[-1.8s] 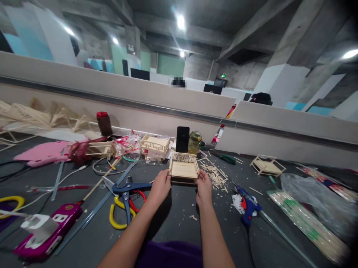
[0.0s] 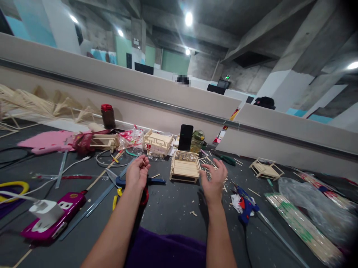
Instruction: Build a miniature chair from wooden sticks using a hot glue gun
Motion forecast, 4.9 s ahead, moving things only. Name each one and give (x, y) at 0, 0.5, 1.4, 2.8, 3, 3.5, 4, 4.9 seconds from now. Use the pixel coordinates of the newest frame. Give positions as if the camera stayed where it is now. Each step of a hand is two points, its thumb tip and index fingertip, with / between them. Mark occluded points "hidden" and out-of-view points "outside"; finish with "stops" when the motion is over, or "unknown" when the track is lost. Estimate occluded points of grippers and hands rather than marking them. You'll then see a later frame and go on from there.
left hand: (144, 160)/(144, 156) (146, 161)/(146, 157) (145, 161)/(149, 154) (154, 167)/(153, 161) (152, 170)/(153, 166) (148, 175)/(151, 173) (150, 173)/(154, 170) (174, 163)/(175, 168)
right hand: (206, 171)/(203, 168) (205, 170)/(203, 172) (197, 169)/(198, 165) (161, 186)/(159, 187) (162, 186)/(160, 188) (164, 185)/(160, 187) (177, 173)/(175, 181) (203, 169)/(196, 170)

